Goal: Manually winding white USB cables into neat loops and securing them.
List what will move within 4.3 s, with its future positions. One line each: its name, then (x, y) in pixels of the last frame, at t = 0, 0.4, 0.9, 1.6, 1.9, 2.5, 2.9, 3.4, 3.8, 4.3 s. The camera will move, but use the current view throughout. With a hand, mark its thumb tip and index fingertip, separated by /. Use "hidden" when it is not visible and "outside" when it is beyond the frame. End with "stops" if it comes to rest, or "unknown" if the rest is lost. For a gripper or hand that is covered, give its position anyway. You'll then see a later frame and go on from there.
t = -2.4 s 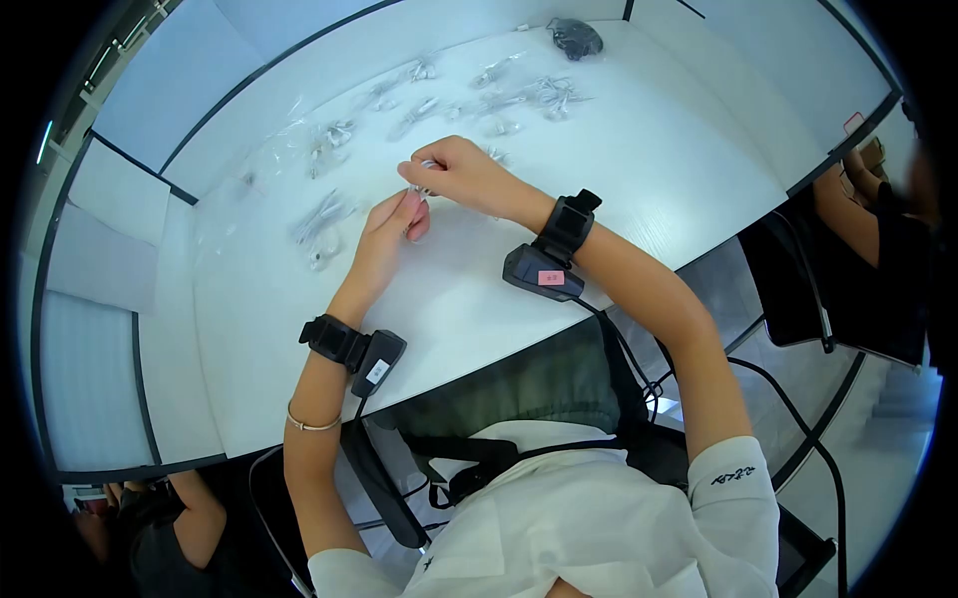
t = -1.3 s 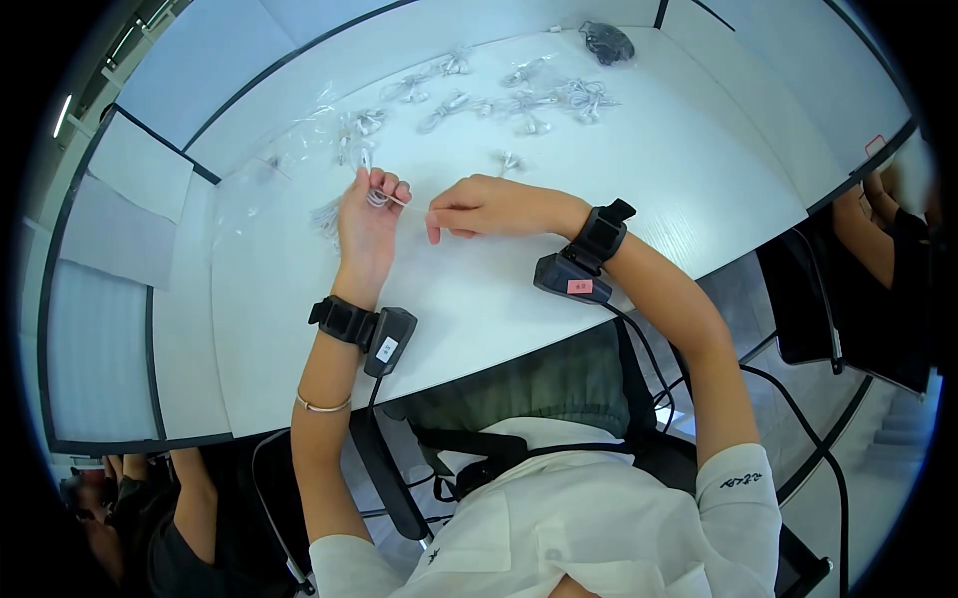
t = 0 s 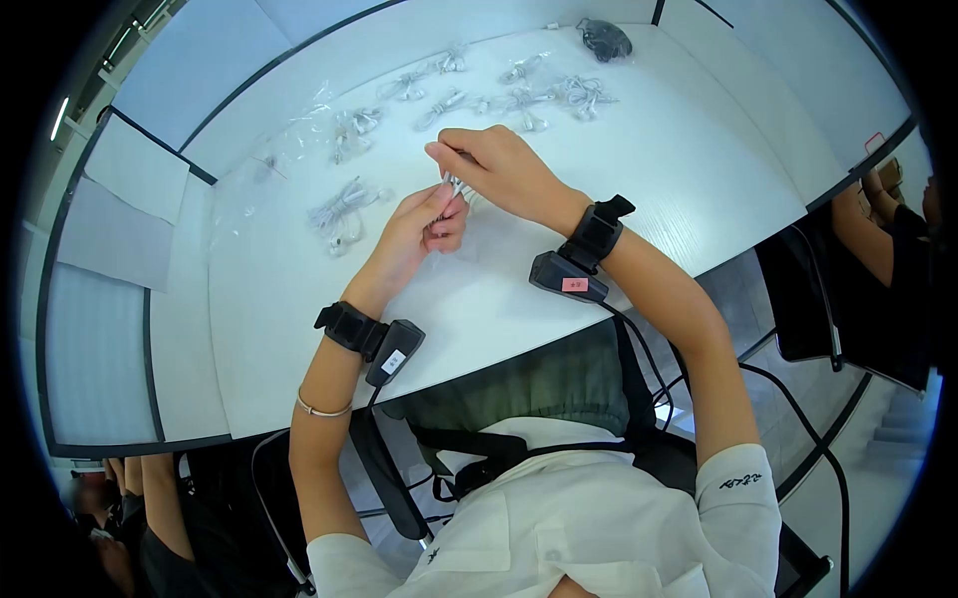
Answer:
white USB cable: (454, 190) (452, 207) (457, 229) (414, 168) (417, 160) (415, 169) (421, 197) (435, 210) (435, 215) (432, 205)
left hand: (447, 178)/(439, 214) (451, 185)/(472, 210) (460, 195)/(471, 223) (411, 163)/(430, 181) (418, 166)/(436, 181) (431, 176)/(434, 161) (429, 186)/(430, 185) (427, 182)/(411, 212) (430, 191)/(429, 229) (430, 176)/(433, 223)
right hand: (434, 155)/(455, 167) (427, 164)/(448, 173) (427, 176)/(454, 189) (416, 216)/(410, 199) (421, 202)/(425, 216) (433, 201)/(454, 219) (449, 215)/(469, 213) (455, 220)/(468, 209) (452, 224)/(461, 206) (453, 207)/(461, 189)

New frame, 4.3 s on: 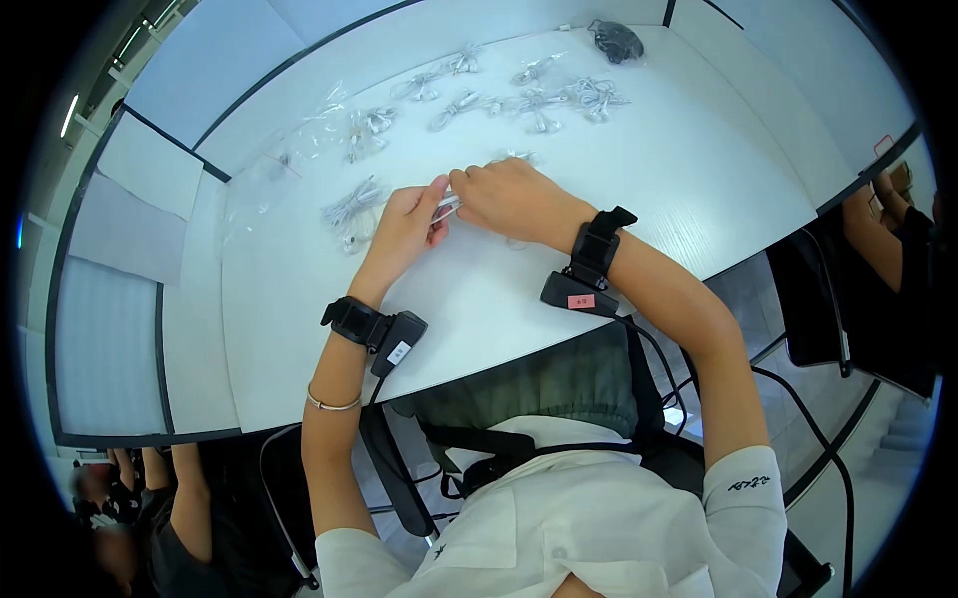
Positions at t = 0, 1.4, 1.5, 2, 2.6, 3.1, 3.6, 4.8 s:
white USB cable: (446, 205) (458, 196) (457, 195) (422, 169) (409, 160) (490, 236) (448, 191) (416, 160)
left hand: (444, 177)/(446, 223) (448, 182)/(450, 219) (447, 178)/(450, 215) (407, 167)/(409, 201) (395, 152)/(395, 196) (481, 222)/(448, 253) (440, 190)/(428, 223) (400, 158)/(409, 189)
right hand: (466, 207)/(474, 190) (470, 204)/(479, 190) (469, 199)/(475, 186) (468, 170)/(473, 175) (450, 192)/(469, 213) (477, 188)/(512, 204) (467, 181)/(476, 194) (458, 147)/(443, 153)

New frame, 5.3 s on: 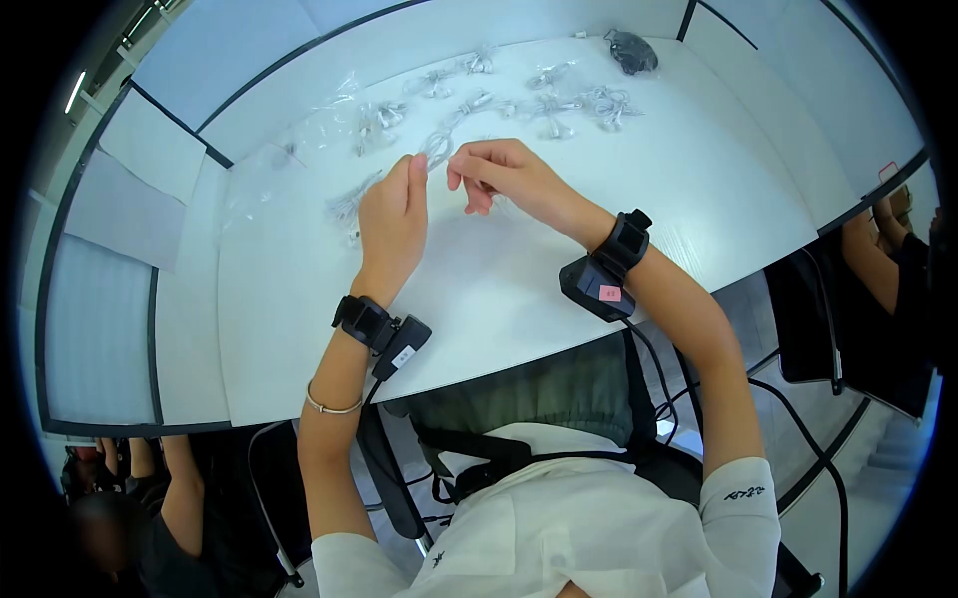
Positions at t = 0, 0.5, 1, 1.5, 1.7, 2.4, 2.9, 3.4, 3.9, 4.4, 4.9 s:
white USB cable: (433, 155) (426, 153) (435, 157) (433, 155) (433, 157) (449, 169) (470, 220) (487, 227) (476, 201) (461, 198) (445, 176)
left hand: (420, 157)/(414, 189) (410, 156)/(416, 188) (425, 162)/(417, 191) (422, 163)/(414, 192) (419, 161)/(416, 192) (429, 157)/(420, 205) (457, 213)/(420, 243) (477, 227)/(446, 252) (469, 228)/(459, 237) (457, 203)/(442, 232) (438, 164)/(432, 207)
right hand: (458, 159)/(458, 190) (461, 166)/(460, 171) (468, 150)/(479, 189) (463, 154)/(470, 185) (455, 175)/(460, 189) (465, 177)/(465, 181) (484, 211)/(476, 218) (484, 212)/(486, 216) (472, 205)/(479, 200) (469, 194)/(477, 188) (468, 181)/(468, 172)

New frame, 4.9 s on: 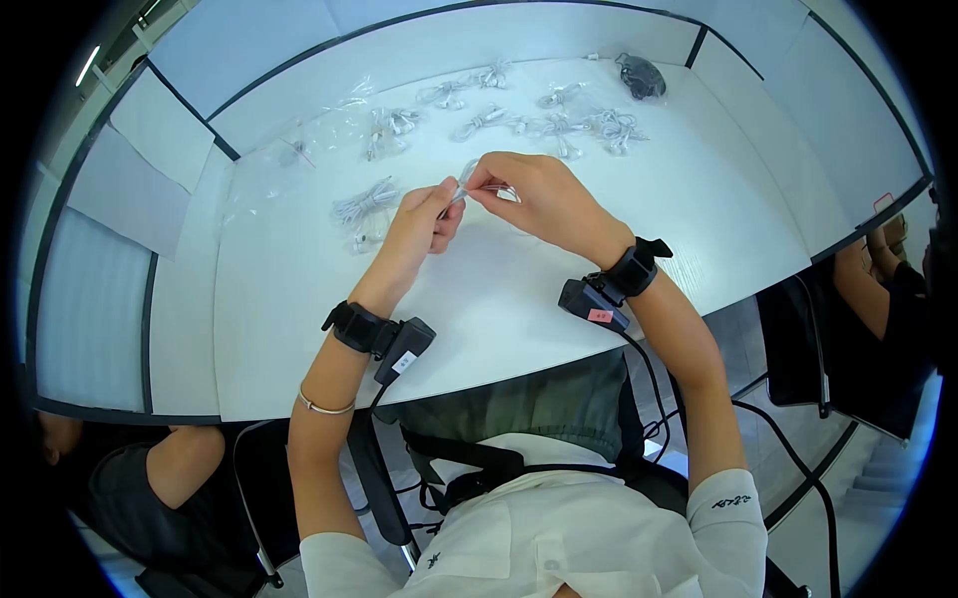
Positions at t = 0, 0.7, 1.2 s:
white USB cable: (461, 188) (454, 177) (454, 169)
left hand: (455, 176)/(447, 218) (440, 161)/(432, 210) (439, 160)/(428, 207)

